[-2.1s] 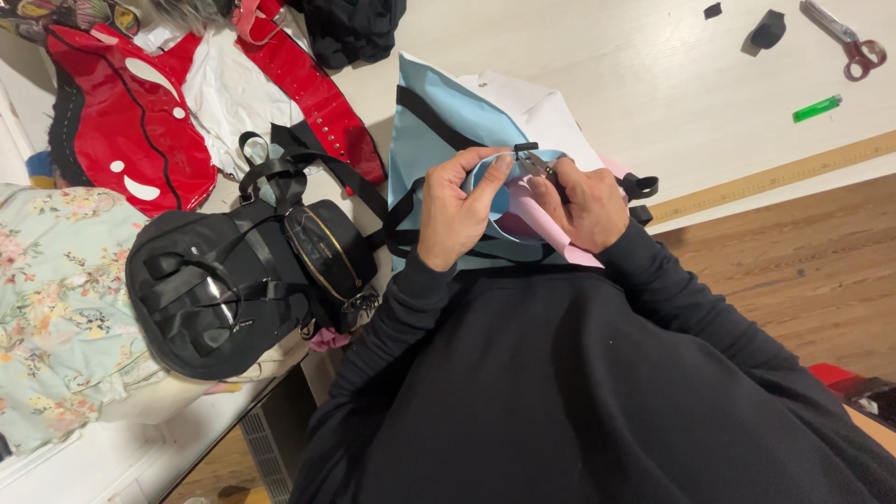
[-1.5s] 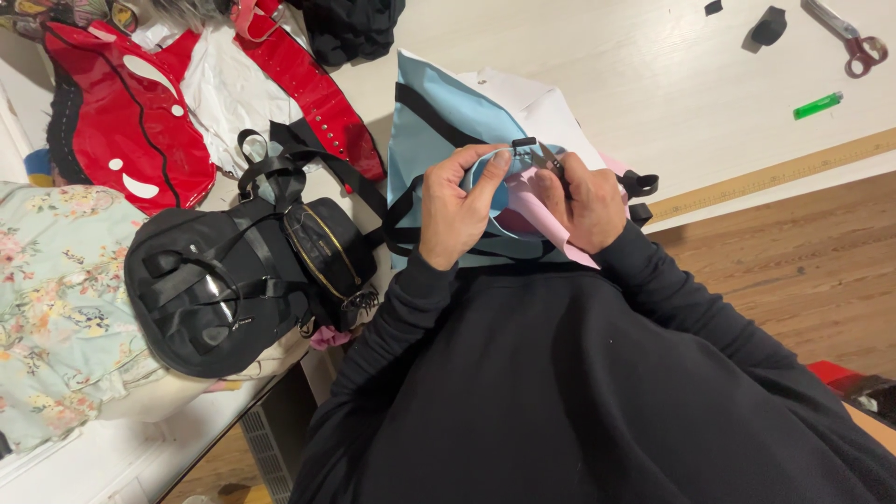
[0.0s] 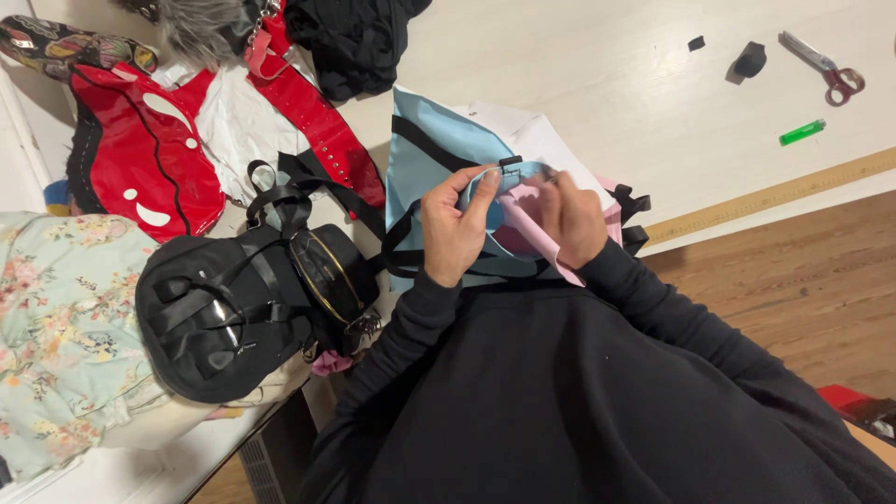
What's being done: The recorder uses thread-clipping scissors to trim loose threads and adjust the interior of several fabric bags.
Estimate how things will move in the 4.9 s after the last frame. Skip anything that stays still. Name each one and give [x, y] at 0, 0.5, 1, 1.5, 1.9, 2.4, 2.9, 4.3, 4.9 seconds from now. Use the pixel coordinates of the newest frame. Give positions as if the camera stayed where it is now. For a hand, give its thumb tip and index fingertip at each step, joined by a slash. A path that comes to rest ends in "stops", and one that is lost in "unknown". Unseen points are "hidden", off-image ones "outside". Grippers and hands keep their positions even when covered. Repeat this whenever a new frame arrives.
metal thread snips: [540, 182] [524, 186] [527, 186] [531, 204] [526, 187] [528, 186] [604, 151] [730, 106] [716, 112]
light blue fabric bag with black straps: [448, 175] [448, 177] [446, 177] [445, 175] [445, 175] [446, 176] [446, 171] hidden [440, 158]
pink and white fabric bag with black straps: [542, 210] [542, 210] [542, 210] [542, 210] [542, 210] [542, 210] [542, 210] [620, 304] [592, 246]
left hand: [494, 173]/[496, 168] [497, 173]/[499, 170] [499, 180]/[501, 176] [494, 177]/[501, 175] [498, 180]/[502, 176] [491, 185]/[502, 176] [494, 183]/[496, 171] [590, 199]/[588, 127] [628, 159]/[610, 154]
right hand: [540, 186]/[535, 185] [525, 205]/[531, 199] [528, 201]/[551, 199] [525, 215]/[550, 210] [522, 200]/[550, 200] [522, 202]/[548, 196] [585, 155]/[594, 167] [702, 153]/[708, 143] [731, 148]/[776, 110]

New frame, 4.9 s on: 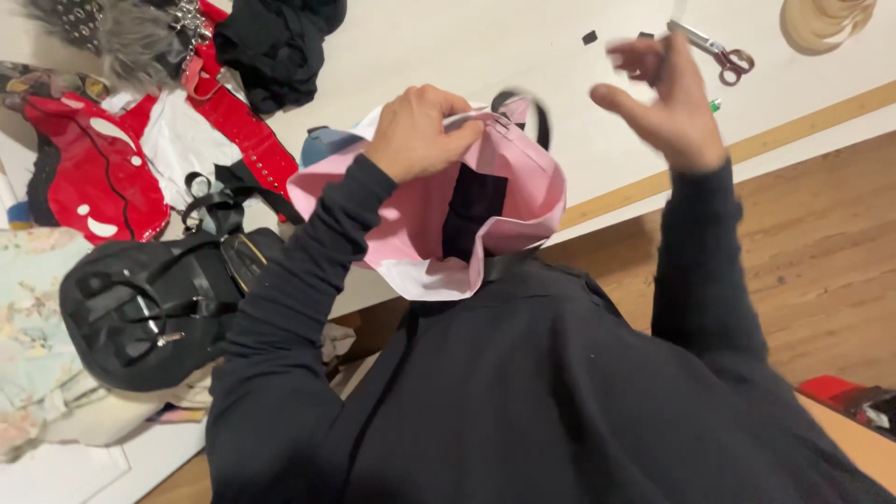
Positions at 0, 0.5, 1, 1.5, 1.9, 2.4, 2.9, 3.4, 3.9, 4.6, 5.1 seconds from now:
metal thread snips: [551, 72] [546, 78] [554, 68] [547, 68] [522, 116] [502, 125] [494, 128] [496, 122] [493, 129] [502, 144] [498, 146]
pink and white fabric bag with black straps: [434, 203] [434, 184] [439, 165] [445, 157] [426, 149] [408, 146] [405, 151] [400, 156] [399, 153] [399, 161] [394, 160]
left hand: [478, 124]/[470, 125] [476, 126]/[453, 154] [478, 115]/[485, 94] [470, 132]/[459, 115] [455, 115]/[458, 114] [448, 120]/[455, 119] [447, 126]/[455, 128] [439, 131]/[453, 135] [432, 132]/[448, 139] [445, 130]/[456, 139] [443, 133]/[457, 140]
right hand: [586, 108]/[621, 67] [513, 128]/[550, 111] [513, 123]/[554, 104] [512, 122]/[549, 102] [520, 128]/[553, 111] [506, 137]/[534, 119] [499, 141]/[528, 122] [492, 132]/[515, 121] [489, 142]/[518, 124] [498, 162]/[524, 151] [494, 160]/[515, 147]

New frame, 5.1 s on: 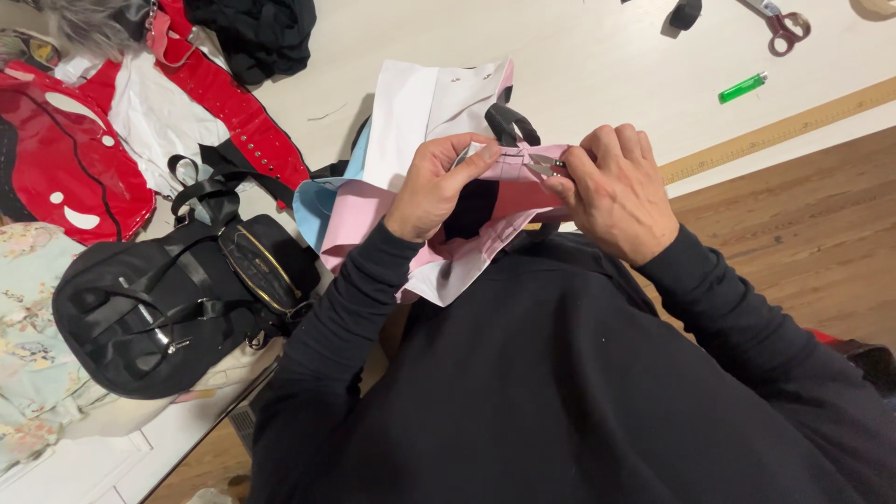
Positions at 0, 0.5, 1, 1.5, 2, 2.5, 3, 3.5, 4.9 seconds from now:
metal thread snips: [550, 165] [550, 166] [539, 164] [555, 165] [571, 165] [551, 147] [537, 155] [541, 154] [562, 147]
right hand: [547, 182]/[570, 166] [555, 182]/[573, 165] [542, 180]/[570, 168] [586, 144]/[597, 149] [546, 171]/[526, 163] [559, 158]/[566, 140] [539, 166]/[557, 157] [547, 164]/[563, 150] [568, 159]/[584, 149]

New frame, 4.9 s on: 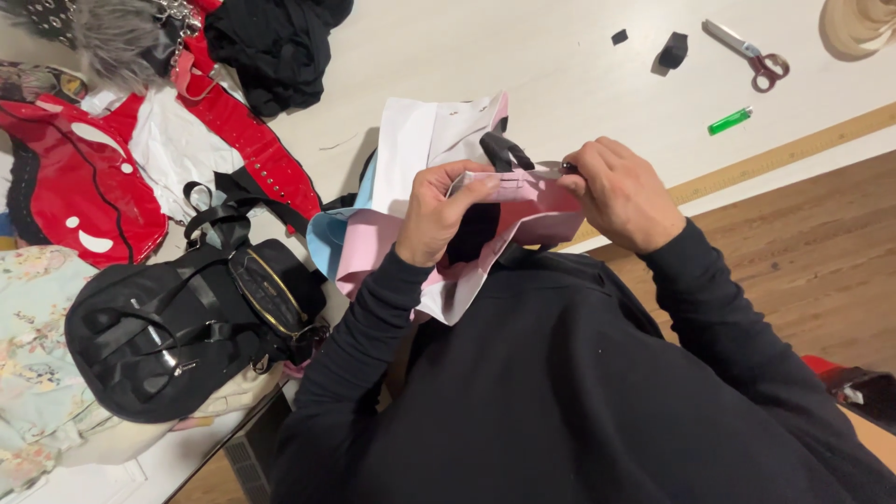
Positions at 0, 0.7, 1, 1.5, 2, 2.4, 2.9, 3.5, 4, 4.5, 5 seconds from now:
metal thread snips: [554, 169] [546, 183] [542, 176] [594, 131] [546, 179] [534, 184] [538, 183] [532, 182] [526, 184] [574, 166] [651, 120]
pink and white fabric bag with black straps: [448, 210] [454, 211] [452, 209] [451, 211] [449, 211] [448, 211] [448, 212] [445, 213] [448, 216] [439, 212] [482, 173]
left hand: [491, 181]/[500, 178] [505, 182]/[517, 192] [505, 178]/[516, 186] [498, 178]/[507, 186] [497, 175]/[510, 182] [498, 176]/[509, 185] [494, 177]/[508, 186] [477, 177]/[499, 184] [482, 181]/[505, 189] [501, 192]/[500, 178] [524, 274]/[515, 215]
right hand: [560, 181]/[575, 171] [551, 194]/[566, 184] [542, 191]/[560, 180] [592, 146]/[589, 151] [545, 192]/[568, 179] [531, 195]/[556, 184] [531, 195]/[563, 186] [528, 199]/[557, 184] [527, 196]/[554, 184] [539, 193]/[558, 164] [611, 105]/[628, 125]

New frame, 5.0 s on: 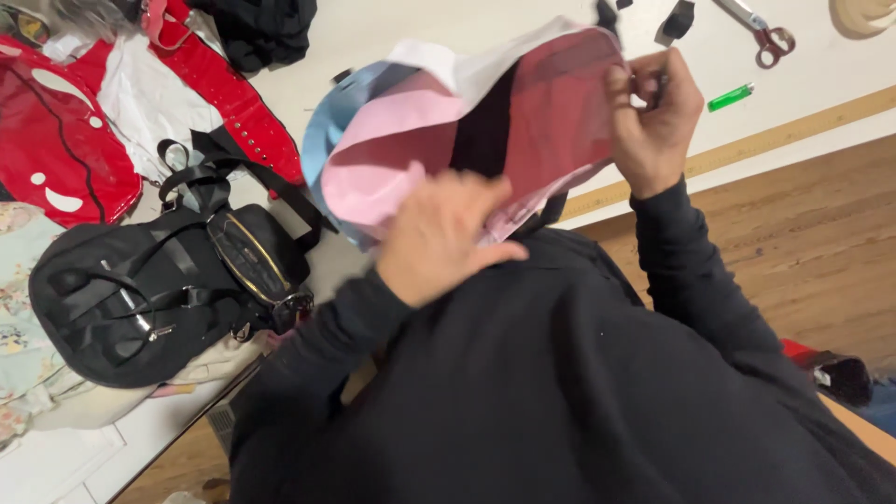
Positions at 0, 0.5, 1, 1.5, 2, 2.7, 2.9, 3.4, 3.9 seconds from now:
metal thread snips: [654, 92] [770, 80] outside outside outside [877, 63] outside outside hidden
pink and white fabric bag with black straps: [476, 140] [529, 131] [545, 138] [561, 119] [585, 90] [633, 75] [679, 61] [867, 94] [758, 103]
left hand: [514, 248]/[508, 185] [479, 251]/[485, 225] [456, 184]/[428, 174] [518, 179]/[460, 178] [721, 156]/[730, 80] [756, 80]/[770, 58] [784, 180]/[788, 128] [799, 167]/[785, 155] outside
right hand: [614, 75]/[630, 97] [717, 85]/[729, 97] [664, 32]/outside outside outside [823, 88]/[846, 90] [882, 59]/outside [831, 46]/[867, 37] [751, 66]/[815, 73]

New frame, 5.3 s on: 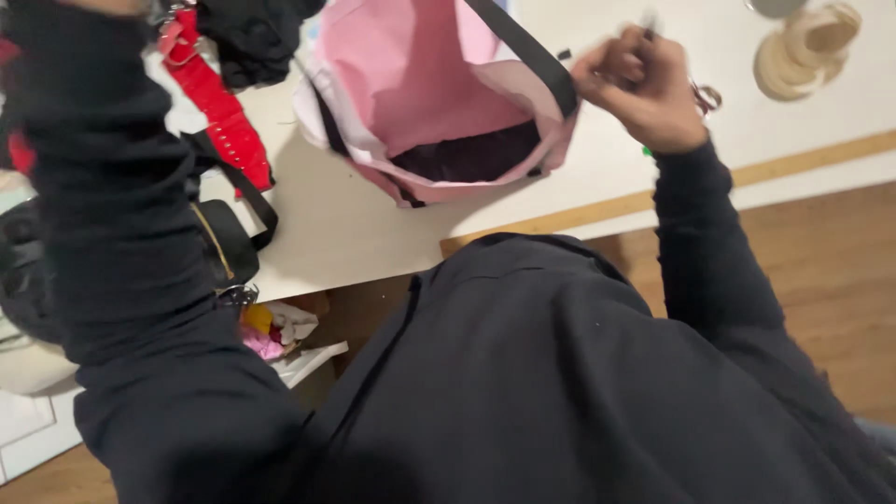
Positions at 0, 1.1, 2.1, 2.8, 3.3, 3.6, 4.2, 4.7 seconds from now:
metal thread snips: [648, 35] [598, 117] [562, 181] [572, 191] [563, 191] [558, 192] [603, 170] [605, 174]
pink and white fabric bag with black straps: [441, 101] [450, 134] [450, 150] [454, 143] [455, 146] [457, 147] [453, 147] [453, 137]
left hand: [356, 11]/[317, 14] [510, 143]/[507, 160] [523, 170]/[532, 179] [522, 159]/[529, 167] [527, 164]/[536, 174] [532, 167]/[542, 171] [538, 183]/[541, 192] [529, 175]/[539, 181]
right hand: [586, 81]/[636, 77] [555, 127]/[578, 128] [555, 194]/[572, 186] [567, 203]/[580, 187] [559, 206]/[577, 185] [557, 204]/[576, 194] [561, 176]/[569, 155] [578, 174]/[573, 145]

